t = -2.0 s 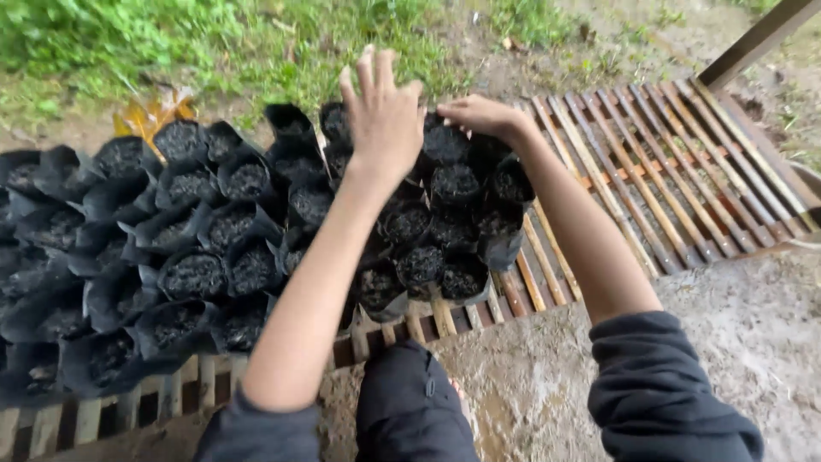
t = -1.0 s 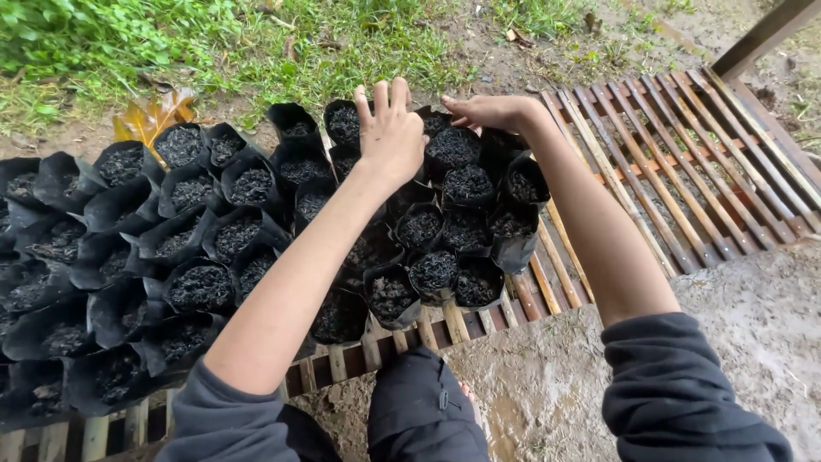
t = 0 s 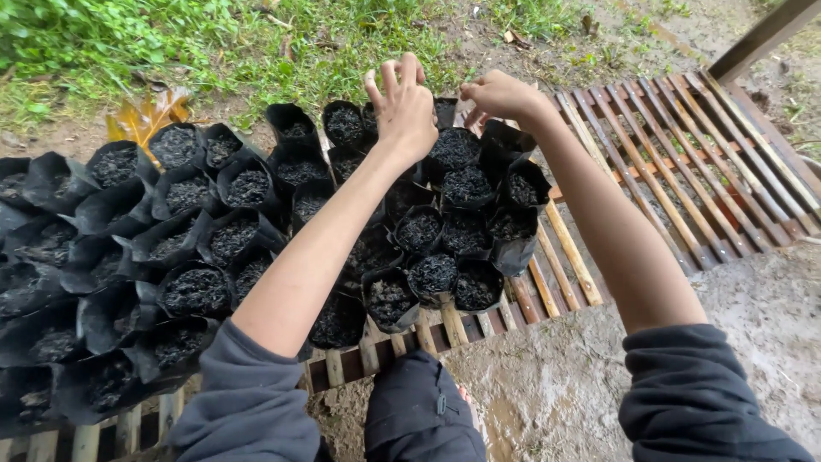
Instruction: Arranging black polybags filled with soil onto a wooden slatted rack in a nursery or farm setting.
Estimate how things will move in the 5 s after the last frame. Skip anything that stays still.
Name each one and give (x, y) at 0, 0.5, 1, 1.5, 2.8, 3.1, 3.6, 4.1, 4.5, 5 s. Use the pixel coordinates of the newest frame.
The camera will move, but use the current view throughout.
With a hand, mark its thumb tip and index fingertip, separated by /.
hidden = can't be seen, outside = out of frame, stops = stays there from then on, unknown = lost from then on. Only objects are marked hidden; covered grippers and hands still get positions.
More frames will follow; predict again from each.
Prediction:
black soil-filled polybag: (505, 142) (505, 142) (505, 142) (505, 142) (505, 142) (505, 142) (502, 145) (502, 144) (527, 143) (527, 143)
black soil-filled polybag: (444, 113) hidden hidden hidden (427, 128) (427, 128) hidden hidden hidden hidden
left hand: (419, 125)/(425, 124) (434, 100)/(439, 90) (437, 110)/(437, 102) (438, 102)/(432, 94) (436, 82)/(407, 114) (433, 82)/(403, 113) (492, 127)/(467, 127) (496, 140)/(470, 130) (519, 189)/(520, 166) (485, 201)/(496, 197)
right hand: (456, 93)/(457, 111) (452, 111)/(443, 96) (453, 120)/(451, 127) (461, 112)/(451, 112) (443, 127)/(443, 122) (450, 125)/(440, 121) (511, 134)/(504, 148) (514, 135)/(507, 135) (564, 168)/(552, 155) (515, 268)/(536, 204)

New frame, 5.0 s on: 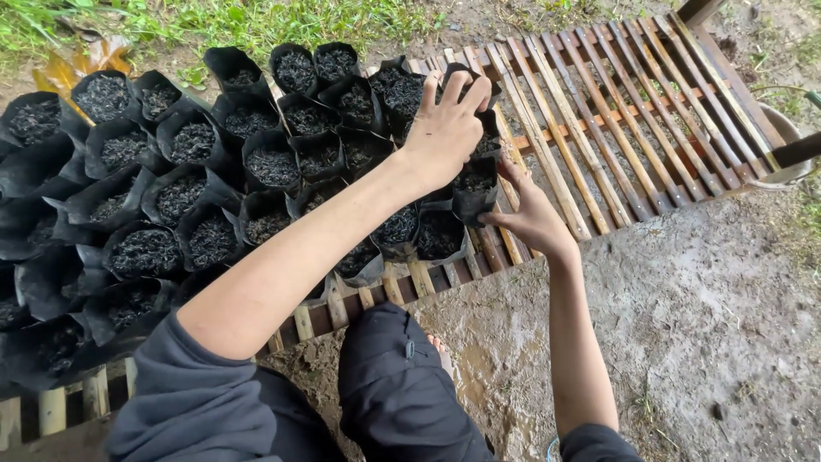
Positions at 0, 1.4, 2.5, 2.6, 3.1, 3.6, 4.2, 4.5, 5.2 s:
black soil-filled polybag: (475, 187) (477, 188) (470, 189) (470, 189) (470, 189) (470, 189) (470, 189) (468, 187) (499, 182)
black soil-filled polybag: (462, 81) (462, 81) hidden hidden (472, 93) (469, 92) (481, 90) stops
left hand: (449, 151)/(459, 146) (477, 161)/(459, 151) (465, 61)/(473, 60) (469, 64)/(477, 64) (444, 66)/(454, 67) (452, 95)/(434, 78) (467, 126)/(480, 117) (460, 138)/(459, 139) (439, 136)/(443, 141)
right hand: (479, 219)/(501, 153) (479, 223)/(496, 152) (526, 144)/(520, 127) (520, 126)/(512, 105) (475, 118)/(469, 119) (500, 107)/(485, 89) (499, 211)/(507, 163) (471, 221)/(493, 172) (487, 221)/(501, 203)

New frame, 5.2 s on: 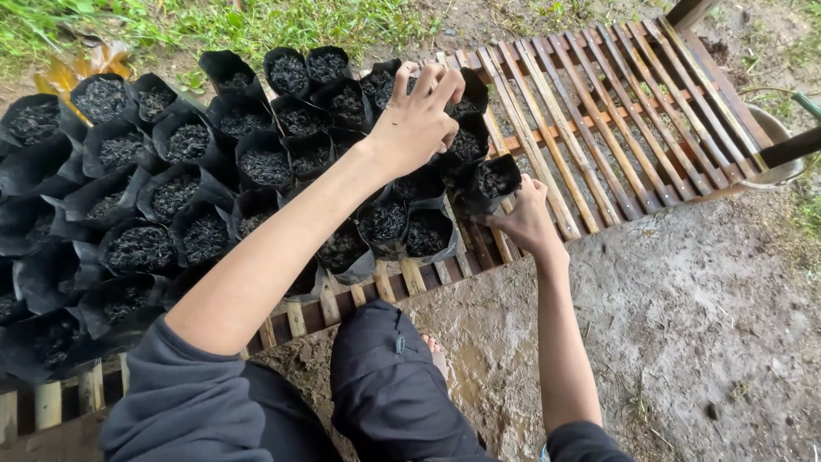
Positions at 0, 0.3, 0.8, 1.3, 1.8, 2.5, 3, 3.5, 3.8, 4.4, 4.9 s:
black soil-filled polybag: (489, 184) (490, 184) (492, 184) (490, 189) (490, 189) (490, 189) (490, 189) (492, 184) (494, 202) (491, 179) (490, 182)
left hand: (429, 138)/(433, 142) (441, 139)/(442, 141) (442, 141)/(437, 116) (463, 86)/(446, 70) (418, 90)/(427, 77) (436, 87)/(437, 79) (424, 95)/(454, 93) (449, 113)/(450, 119) (463, 133)/(454, 122) (460, 120)/(452, 117) (465, 119)/(452, 110)
right hand: (477, 221)/(491, 203) (477, 217)/(490, 198) (488, 217)/(492, 188) (468, 133)/(493, 153) (490, 122)/(490, 125) (488, 123)/(487, 129) (504, 230)/(511, 209) (469, 222)/(515, 222) (477, 212)/(493, 218) (468, 207)/(488, 190) (470, 211)/(484, 185)

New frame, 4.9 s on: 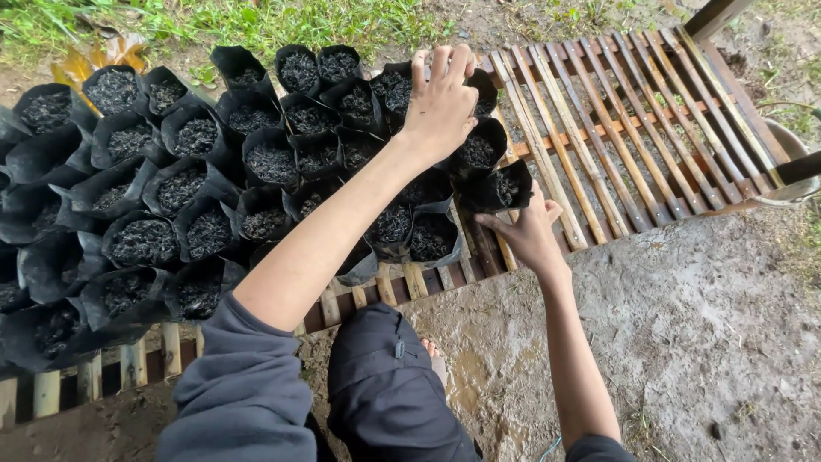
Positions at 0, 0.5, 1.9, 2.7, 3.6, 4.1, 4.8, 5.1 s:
black soil-filled polybag: (498, 189) (489, 182) (461, 183) stops
left hand: (475, 124)/(462, 114) (470, 122)/(462, 111) (455, 119)/(459, 124) (450, 99)/(440, 82) (455, 114)/(444, 91) (439, 128)/(431, 94) (429, 103)/(437, 71) (441, 110)/(462, 104)
right hand: (477, 217)/(492, 191) (470, 208)/(507, 193) (465, 212)/(483, 181) (507, 178)/(511, 167) (509, 147)/(518, 137) (506, 122)/(503, 115) (525, 98)/(492, 101) (515, 95)/(488, 111)

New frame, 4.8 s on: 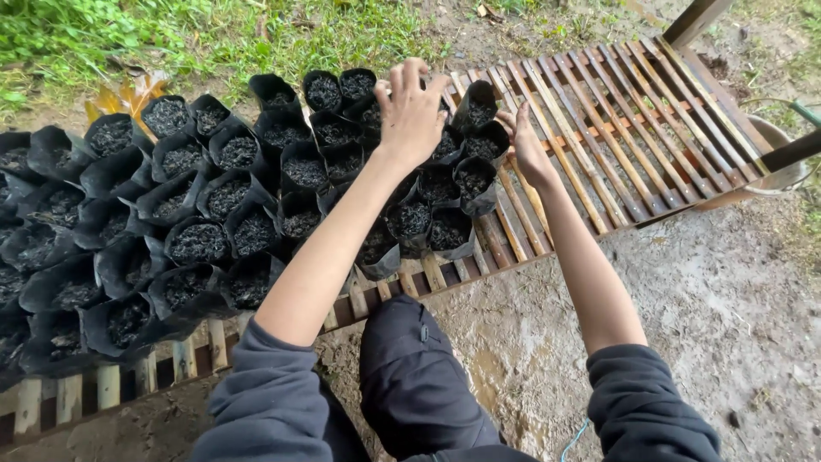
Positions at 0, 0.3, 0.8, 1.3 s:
left hand: (441, 113)/(447, 85) (451, 119)/(470, 113) (450, 121)/(460, 120) (494, 138)/(487, 121)
right hand: (527, 103)/(497, 109) (517, 101)/(493, 118) (510, 91)/(477, 121) (522, 113)/(498, 124)

